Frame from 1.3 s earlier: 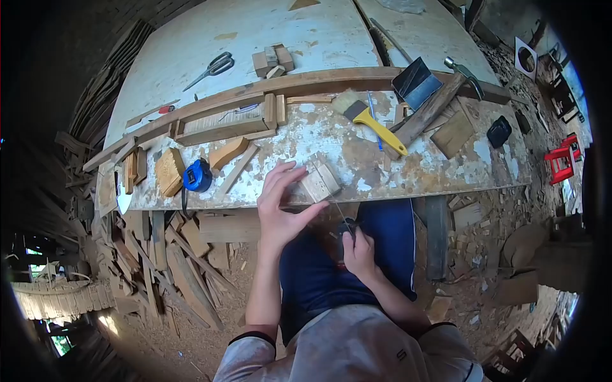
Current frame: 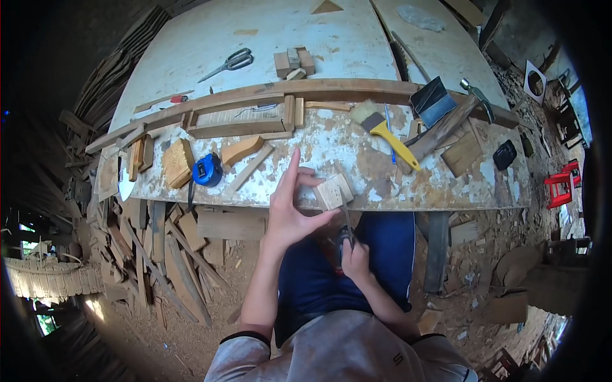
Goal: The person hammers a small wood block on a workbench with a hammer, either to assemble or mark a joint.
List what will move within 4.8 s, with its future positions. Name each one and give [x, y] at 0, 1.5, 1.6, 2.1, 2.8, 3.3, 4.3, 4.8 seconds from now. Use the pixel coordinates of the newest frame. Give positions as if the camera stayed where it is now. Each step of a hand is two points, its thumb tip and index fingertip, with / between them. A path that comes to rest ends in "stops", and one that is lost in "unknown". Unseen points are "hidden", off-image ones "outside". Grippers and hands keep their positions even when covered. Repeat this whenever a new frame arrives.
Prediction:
left hand: [336, 210]/[293, 147] [333, 211]/[308, 156] stops

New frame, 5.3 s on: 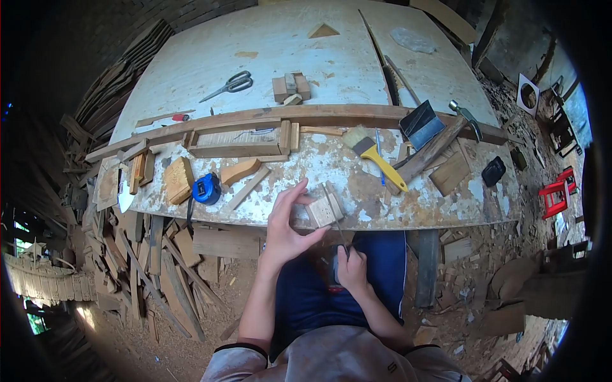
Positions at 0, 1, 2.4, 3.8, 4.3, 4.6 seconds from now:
small hand saw with dark handle: [339, 230] [342, 237] [336, 241] [335, 236] [335, 244] [336, 244]

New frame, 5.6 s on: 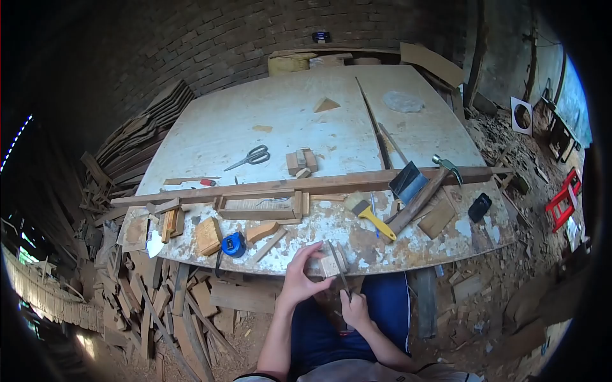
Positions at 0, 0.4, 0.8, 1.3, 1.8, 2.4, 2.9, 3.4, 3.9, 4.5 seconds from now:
left hand: [332, 278]/[320, 242] [333, 280]/[320, 243] [332, 279]/[319, 239] [332, 279]/[318, 238] [332, 278]/[320, 239] [333, 281]/[319, 240] [331, 277]/[319, 235] [332, 277]/[318, 237] [332, 276]/[316, 237] [333, 278]/[296, 238]

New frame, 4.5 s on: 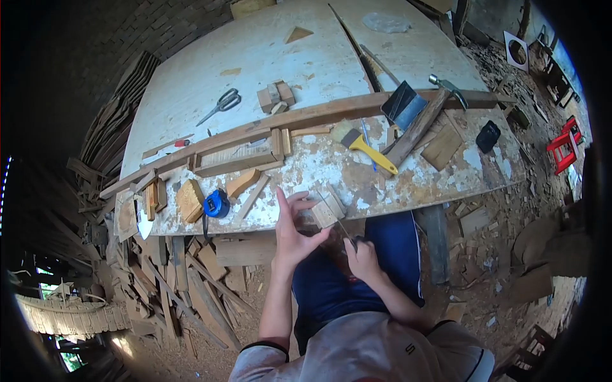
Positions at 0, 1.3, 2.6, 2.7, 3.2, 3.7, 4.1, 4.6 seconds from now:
left hand: [329, 227]/[276, 186] [328, 229]/[283, 201] [328, 228]/[291, 199] [327, 232]/[293, 205] [324, 226]/[293, 201] [319, 224]/[289, 193] [319, 226]/[294, 198] [316, 220]/[287, 191]

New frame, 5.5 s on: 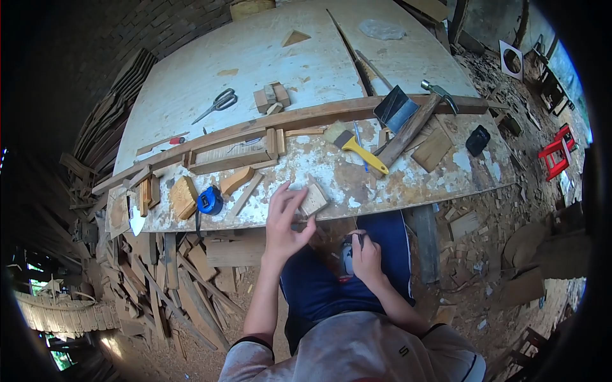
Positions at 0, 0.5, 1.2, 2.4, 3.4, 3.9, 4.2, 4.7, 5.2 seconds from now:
small hand saw with dark handle: [356, 224] [355, 218] [354, 225] [339, 236] [340, 231] [340, 230] [338, 227] stops
left hand: [310, 217]/[304, 188] [319, 212]/[318, 207] [321, 216]/[318, 203] [323, 223]/[297, 174] [323, 222]/[296, 173] [323, 221]/[295, 173] [323, 221]/[295, 172] stops
right hand: [354, 237]/[353, 235] [355, 237]/[355, 236] [355, 237]/[355, 236] [340, 246]/[342, 246] [339, 242]/[340, 243] stops

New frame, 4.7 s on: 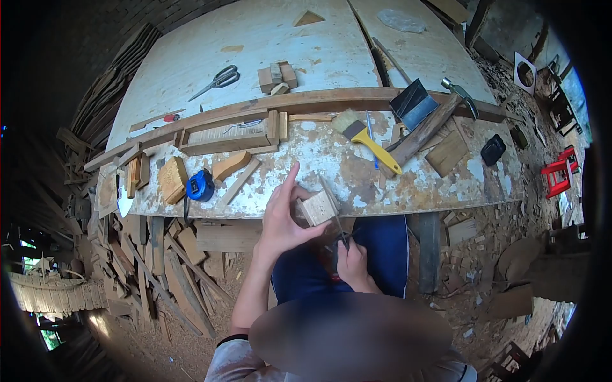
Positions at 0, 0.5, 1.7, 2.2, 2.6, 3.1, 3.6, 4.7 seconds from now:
left hand: [323, 219]/[294, 162] [322, 218]/[293, 160] [323, 225]/[295, 170] [324, 221]/[296, 167] [321, 229]/[302, 178] stops

